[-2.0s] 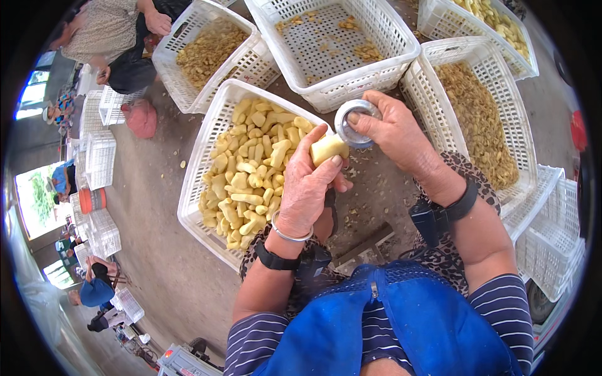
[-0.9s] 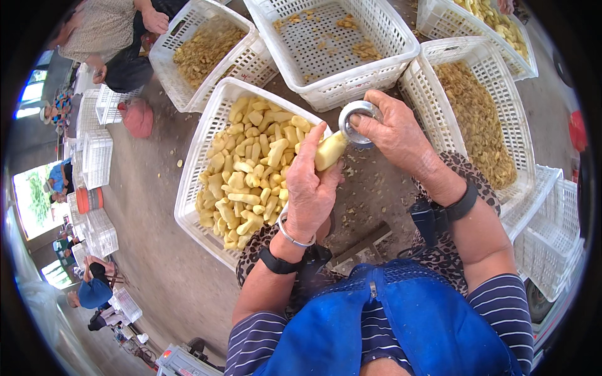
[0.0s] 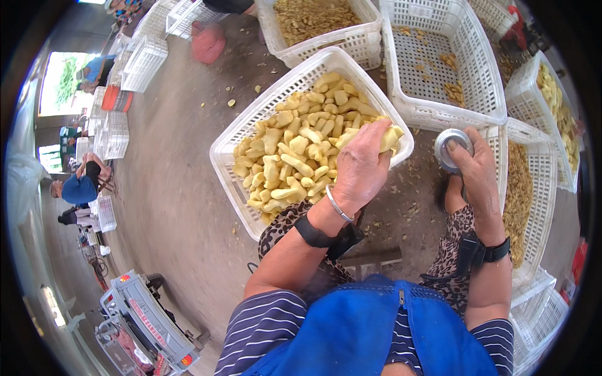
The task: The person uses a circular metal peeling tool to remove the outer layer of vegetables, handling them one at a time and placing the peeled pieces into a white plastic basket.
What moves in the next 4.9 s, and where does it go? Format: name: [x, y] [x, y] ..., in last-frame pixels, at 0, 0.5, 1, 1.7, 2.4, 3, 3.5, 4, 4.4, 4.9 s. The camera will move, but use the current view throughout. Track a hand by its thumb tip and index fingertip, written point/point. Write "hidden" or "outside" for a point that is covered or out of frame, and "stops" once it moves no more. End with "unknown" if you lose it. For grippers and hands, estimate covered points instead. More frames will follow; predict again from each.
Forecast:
round metal peeler: [453, 150] [441, 146] [438, 136] [409, 129] [401, 130] [396, 128] [376, 119] [403, 98] [415, 109] [458, 111]
tapered peeled ginger piece: [388, 138] [381, 124] [380, 123] [380, 123] hidden hidden hidden hidden hidden hidden
stubby peeled ginger piece: hidden hidden hidden hidden hidden [329, 111] [336, 104] [361, 109] [386, 118] [419, 127]
left hand: [387, 149]/[390, 122] [405, 165]/[403, 129] [435, 174]/[427, 143] [399, 159]/[397, 144] [308, 153]/[304, 144] [328, 131]/[331, 108] [336, 128]/[332, 92] [371, 130]/[363, 102] [395, 134]/[387, 107] [424, 141]/[423, 114]
right hand: [452, 143]/[450, 139] [438, 139]/[438, 140] [441, 126]/[434, 117] [410, 128]/[406, 126] [398, 131]/[396, 129] [396, 127]/[388, 117] [375, 126]/[372, 120] [403, 93]/[400, 89] [414, 110]/[409, 106] [463, 100]/[458, 96]

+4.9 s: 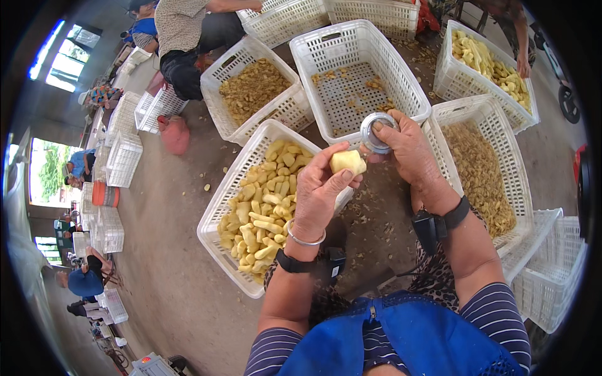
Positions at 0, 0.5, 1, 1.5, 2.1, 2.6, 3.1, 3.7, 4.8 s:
round metal peeler: [379, 133] [378, 144] [380, 147] [389, 141] [382, 146] [404, 131] [377, 154] [391, 137] [387, 143]
left hand: [353, 174]/[349, 150] [356, 160]/[352, 143] [352, 161]/[348, 145] [357, 168]/[347, 141] [361, 163]/[347, 141] [358, 165]/[349, 142] [348, 160]/[351, 146] stops
right hand: [378, 121]/[375, 119] [380, 141]/[381, 138] [378, 142]/[386, 143] [388, 136]/[392, 138] [381, 138]/[385, 141] [398, 123]/[396, 128] [374, 150]/[372, 140] [386, 132]/[395, 139] [383, 134]/[390, 135]

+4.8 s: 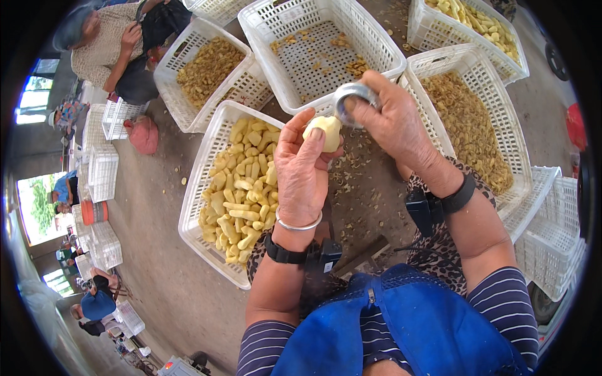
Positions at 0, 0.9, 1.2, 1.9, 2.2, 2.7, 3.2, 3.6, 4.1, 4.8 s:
round metal peeler: [357, 104] [357, 109] [354, 114] [357, 108] [354, 114] [352, 117] [351, 111] [352, 114] [342, 128] [342, 131]
stubby peeled ginger piece: [323, 133] [319, 129] [319, 132] [319, 133] [319, 132] [310, 133] [312, 138] [318, 140] [325, 151] [319, 152]
left hand: [315, 131]/[311, 117] [306, 130]/[310, 113] [311, 130]/[308, 115] [301, 127]/[315, 119] [302, 129]/[313, 119] [290, 131]/[310, 123] [283, 128]/[323, 119] [296, 138]/[319, 128] [311, 140]/[328, 136] [298, 128]/[325, 129]
right hand: [350, 95]/[359, 95] [351, 102]/[356, 102] [347, 106]/[356, 107] [349, 101]/[356, 101] [346, 107]/[356, 107] [345, 110]/[353, 109] [345, 104]/[352, 104] [345, 111]/[353, 108] [342, 128]/[342, 122] [337, 126]/[337, 119]

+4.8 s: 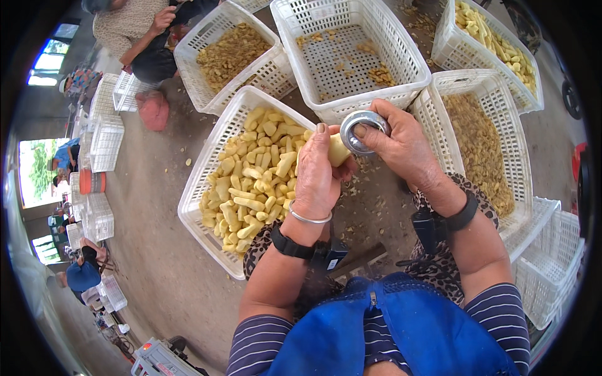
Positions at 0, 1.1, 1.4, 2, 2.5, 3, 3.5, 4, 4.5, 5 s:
round metal peeler: [364, 133] [375, 118] [359, 131] [376, 112] [369, 121] [356, 137] [373, 121] [368, 124] [354, 135] [368, 120]
left hand: [319, 123]/[345, 128] [314, 116]/[343, 122] [320, 117]/[348, 124] [335, 130]/[348, 134] [332, 126]/[348, 128] [334, 127]/[343, 123] [325, 128]/[334, 119] [329, 130]/[346, 115] [323, 128]/[345, 119] [322, 126]/[344, 118]
right hand: [360, 127]/[360, 120] [369, 108]/[377, 109] [354, 124]/[363, 121] [370, 103]/[379, 106] [363, 112]/[367, 116] [353, 132]/[352, 119] [370, 110]/[364, 108] [364, 119]/[364, 117] [351, 126]/[350, 116] [367, 111]/[370, 102]

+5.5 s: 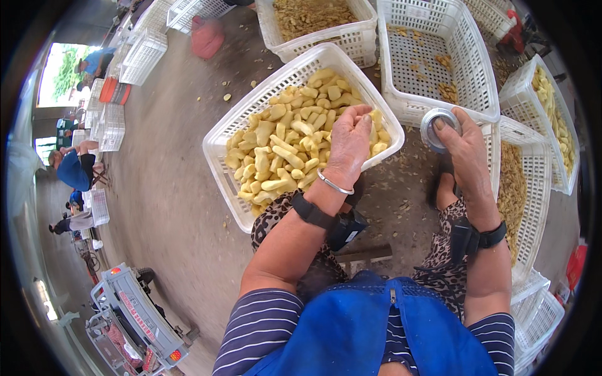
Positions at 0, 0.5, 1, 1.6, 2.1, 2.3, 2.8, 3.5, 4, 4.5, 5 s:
round metal peeler: [440, 129] [414, 126] [405, 121] [290, 87] [221, 175] [225, 172] [228, 173] [229, 173] [228, 173] [249, 122] [290, 103]
long thick ginger piece: [264, 133] [264, 133] [264, 133] [264, 133] [264, 133] [264, 133] [264, 133] [269, 127] [266, 136] [245, 139] [325, 134]
left hand: [369, 118]/[374, 112] [385, 141]/[381, 125] [407, 145]/[410, 136] [300, 118]/[313, 109] [229, 188]/[233, 189] [233, 186]/[234, 188] [238, 185]/[237, 184] [239, 185]/[241, 188] [236, 185]/[240, 187] [253, 142]/[266, 134] [293, 124]/[312, 115]
right hand: [441, 119]/[435, 114] [412, 114]/[407, 108] [406, 111]/[401, 101] [389, 89]/[377, 96] [351, 110]/[361, 108] [348, 118]/[360, 108] [333, 118]/[339, 105] [304, 126]/[299, 112] [303, 139]/[308, 123] [291, 139]/[302, 120] [317, 150]/[334, 126]

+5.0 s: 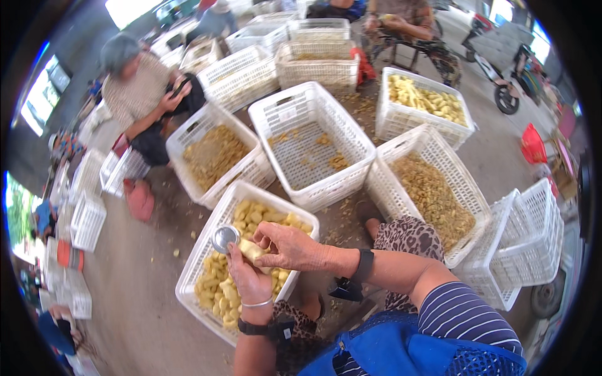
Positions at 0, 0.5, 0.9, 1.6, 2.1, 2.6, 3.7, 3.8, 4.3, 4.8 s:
round metal peeler: [226, 239] [312, 202] [332, 201] [337, 203] [332, 213] [350, 187] [336, 221] [336, 222] [349, 201] [333, 233]
long thick ginger piece: [253, 253] [325, 242] [314, 237] [319, 231] [324, 233] [324, 236] [323, 239] [323, 240] [316, 237] [325, 243]
left hand: [234, 254]/[245, 241] [307, 229]/[322, 228] [290, 226]/[315, 222] [304, 225]/[322, 220] [308, 225]/[323, 223] [314, 230]/[322, 219] [316, 230]/[326, 224] [317, 230]/[327, 224] [305, 224]/[323, 223] [317, 228]/[327, 224]
right hand: [259, 266]/[264, 243] [316, 199]/[314, 197] [331, 196]/[330, 193] [336, 200]/[333, 195] [330, 210]/[326, 204] [343, 187]/[344, 185] [330, 221]/[327, 213] [331, 222]/[329, 213] [344, 197]/[345, 193] [330, 233]/[326, 224]

